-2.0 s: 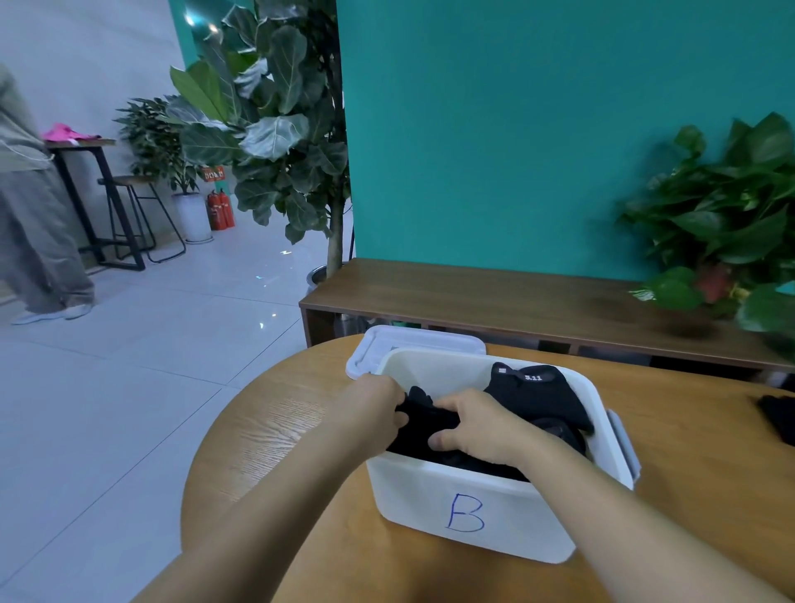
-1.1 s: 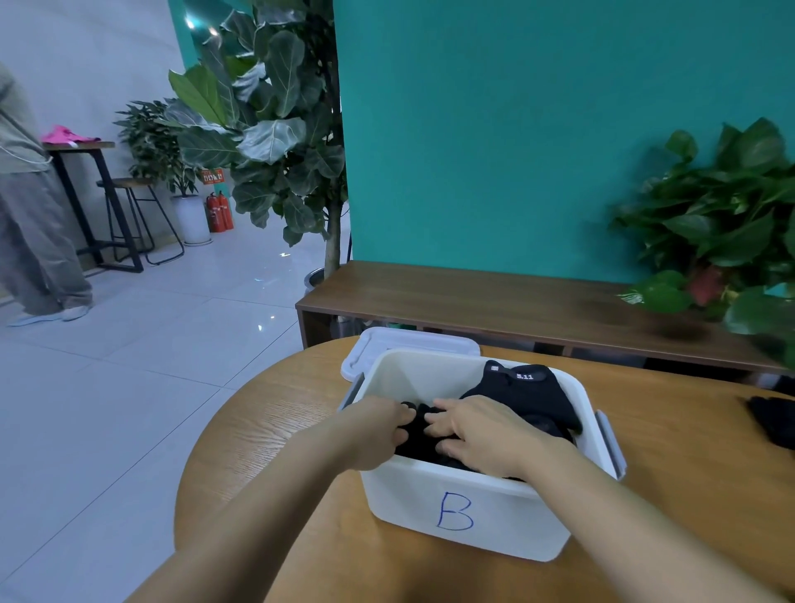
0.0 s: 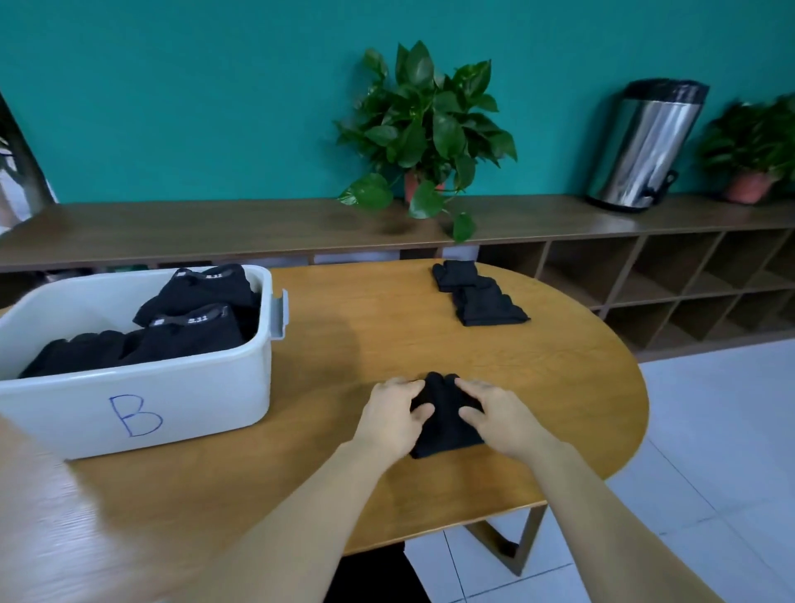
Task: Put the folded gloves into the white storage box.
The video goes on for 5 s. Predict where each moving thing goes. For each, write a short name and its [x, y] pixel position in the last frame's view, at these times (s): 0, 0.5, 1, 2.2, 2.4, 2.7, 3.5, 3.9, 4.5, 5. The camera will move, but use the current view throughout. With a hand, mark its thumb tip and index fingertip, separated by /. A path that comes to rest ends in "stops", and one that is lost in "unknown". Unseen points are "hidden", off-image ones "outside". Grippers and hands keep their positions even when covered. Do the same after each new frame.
folded black gloves: [443, 416] [371, 441] [337, 458] [340, 416] [297, 347] [154, 260] [112, 310] [109, 322] [128, 335] [146, 352]
left hand: [426, 400]/[422, 379] [355, 437]/[360, 400] [308, 443]/[288, 404] [318, 404]/[322, 361] [268, 331]/[274, 287] [107, 246]/[116, 207] [55, 277]/[82, 255] [59, 291]/[88, 276] [62, 327]/[92, 287] [70, 347]/[111, 298]
right hand: [462, 407]/[455, 373] [389, 435]/[392, 396] [367, 431]/[381, 389] [351, 410]/[346, 364] [313, 338]/[302, 290] [163, 252]/[148, 210] [114, 297]/[105, 273] [112, 307]/[104, 280] [114, 315]/[111, 302] [121, 324]/[132, 322]

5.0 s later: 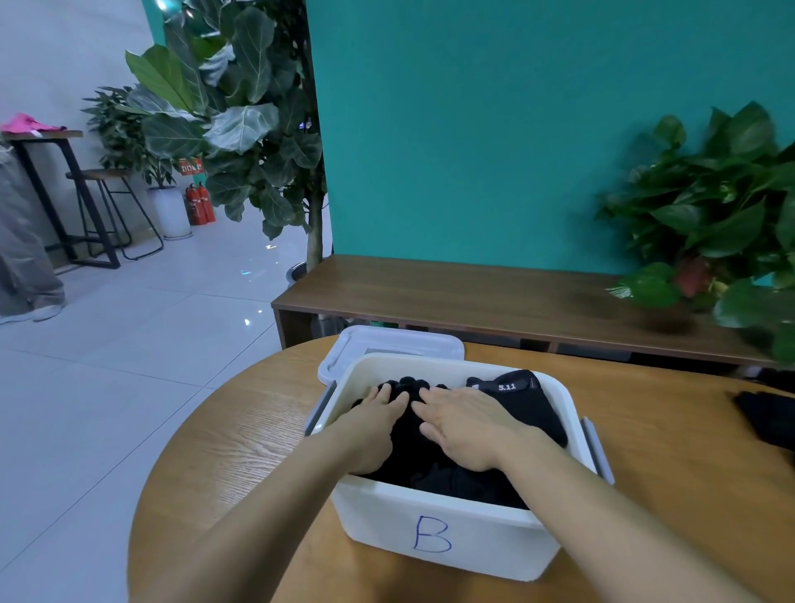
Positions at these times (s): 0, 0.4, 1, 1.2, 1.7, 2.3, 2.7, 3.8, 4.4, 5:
folded black gloves: [409, 429] [394, 408] stops
folded black gloves: [769, 415] [769, 415] [769, 415] [769, 415] [777, 416] [780, 454] [745, 516] [712, 566] stops
left hand: [373, 425]/[404, 379] [455, 394]/[444, 359] outside outside outside outside outside/[785, 545] outside outside outside
right hand: [419, 417]/[420, 410] [479, 425]/[476, 378] outside outside outside outside outside/[794, 545] outside outside outside/[567, 597]

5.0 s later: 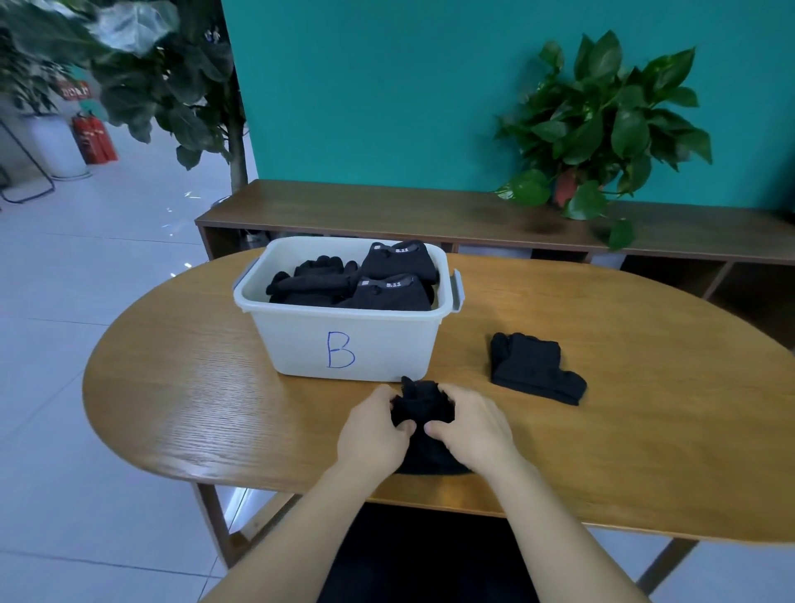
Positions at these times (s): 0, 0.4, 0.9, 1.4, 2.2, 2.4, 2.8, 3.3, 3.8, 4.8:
folded black gloves: [422, 430] [419, 427] [370, 356] [291, 232] [294, 272] [297, 270] [311, 279] [326, 280] [307, 285] [307, 285]
folded black gloves: [533, 367] [533, 367] [533, 367] [533, 367] [533, 367] [533, 367] [533, 367] [533, 367] [533, 367] [517, 391]
left hand: [408, 416]/[400, 403] [400, 404]/[398, 389] [354, 320]/[357, 308] [289, 217]/[286, 212] [286, 259]/[284, 241] [282, 246]/[284, 225] [301, 285]/[314, 266] [316, 274]/[322, 255] [511, 339]/[489, 338] [513, 386]/[505, 355]
right hand: [426, 420]/[435, 380] [420, 418]/[424, 380] [385, 338]/[388, 301] [310, 227]/[312, 218] [315, 276]/[326, 254] [321, 264]/[318, 233] [322, 287]/[306, 273] [347, 279]/[337, 258] [524, 327]/[532, 287] [530, 387]/[532, 359]

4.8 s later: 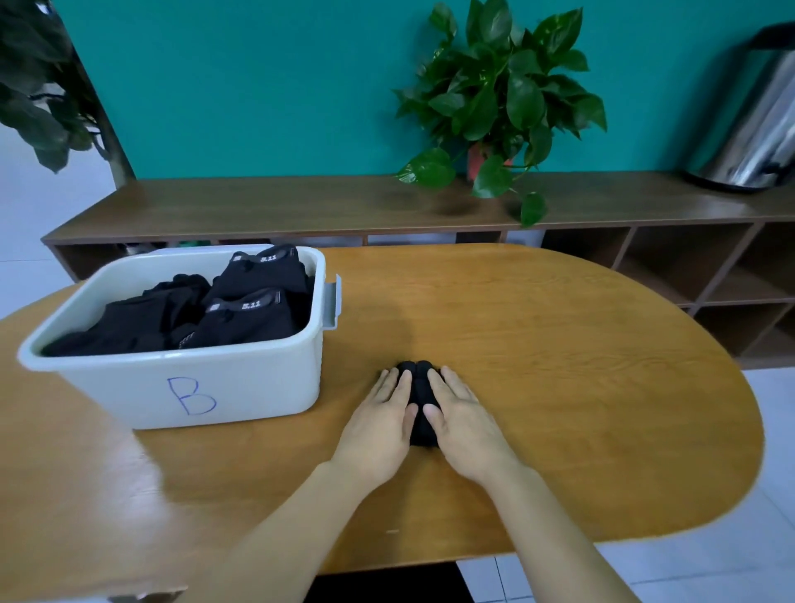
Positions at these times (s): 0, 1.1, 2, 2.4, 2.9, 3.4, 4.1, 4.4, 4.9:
folded black gloves: [420, 402] [388, 450] [391, 374] [220, 229] [172, 281] [200, 294] [212, 315] [217, 312] [413, 272]
left hand: [411, 399]/[404, 364] [370, 429]/[349, 452] [353, 353]/[358, 364] [156, 191]/[162, 199] [119, 243]/[125, 256] [145, 264]/[161, 239] [173, 303]/[176, 274] [137, 275]/[180, 244] [200, 308]/[206, 276]
right hand: [428, 399]/[433, 364] [392, 437]/[413, 424] [386, 371]/[392, 330] [189, 202]/[209, 171] [154, 252]/[169, 235] [158, 263]/[163, 232] [178, 306]/[185, 280] [153, 284]/[205, 245] [203, 317]/[248, 280]

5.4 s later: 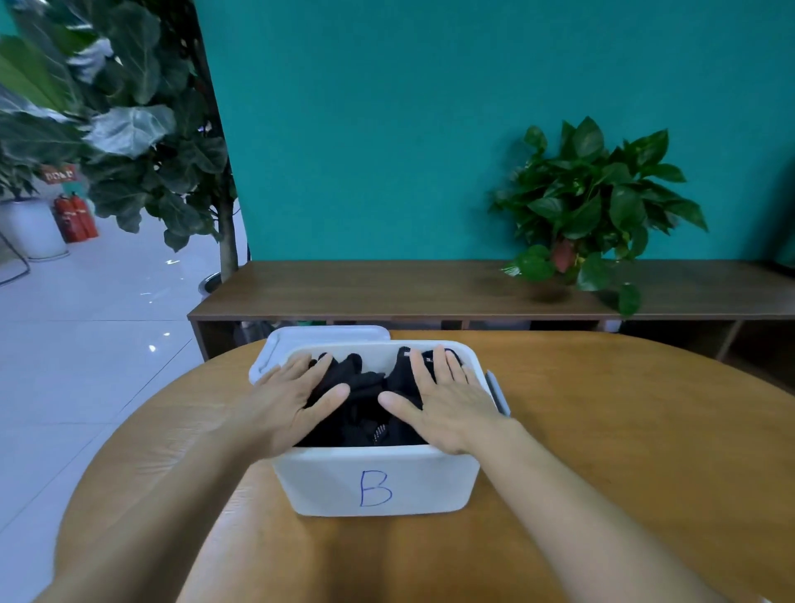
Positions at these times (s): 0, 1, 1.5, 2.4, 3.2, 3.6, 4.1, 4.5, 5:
white storage box marked B: [376, 438] [580, 423] [572, 419] stops
pale plastic box lid: [319, 343] [319, 343] [319, 343] [322, 352] [322, 360] [319, 332] [479, 320] [618, 356] [636, 373]
left hand: [347, 390]/[334, 352] [581, 378]/[538, 345] [518, 361]/[475, 322] [298, 388]/[259, 354] [308, 396]/[265, 358] [303, 380]/[265, 330] [465, 374]/[404, 316] [604, 404]/[534, 349] [639, 418]/[545, 365]
right hand: [385, 395]/[414, 349] [617, 388]/[630, 352] [604, 362]/[621, 332] [349, 382]/[391, 343] [350, 397]/[369, 365] [354, 376]/[375, 327] [534, 376]/[549, 330] [683, 414]/[700, 375] [697, 424]/[707, 392]

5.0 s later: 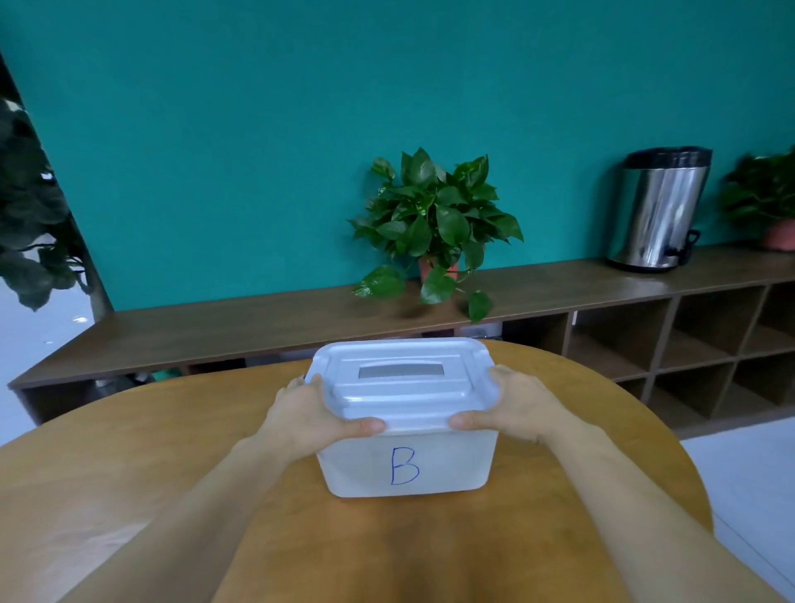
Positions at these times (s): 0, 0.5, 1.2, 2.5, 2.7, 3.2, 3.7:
white storage box marked B: [404, 434] [404, 434] [404, 434] [404, 434] [404, 434] [410, 430] [338, 399]
pale plastic box lid: [401, 380] [402, 389] [398, 389] [405, 389] [405, 389] [392, 386] [316, 350]
left hand: [386, 424]/[343, 384] [401, 399]/[360, 359] [414, 410]/[382, 364] [346, 403]/[326, 388] [347, 401]/[327, 396] [355, 433]/[347, 381] [282, 384]/[280, 351]
right hand: [447, 420]/[472, 387] [432, 420]/[470, 370] [458, 410]/[512, 376] [400, 439]/[438, 366] [399, 438]/[436, 366] [411, 426]/[440, 370] [332, 378]/[359, 337]

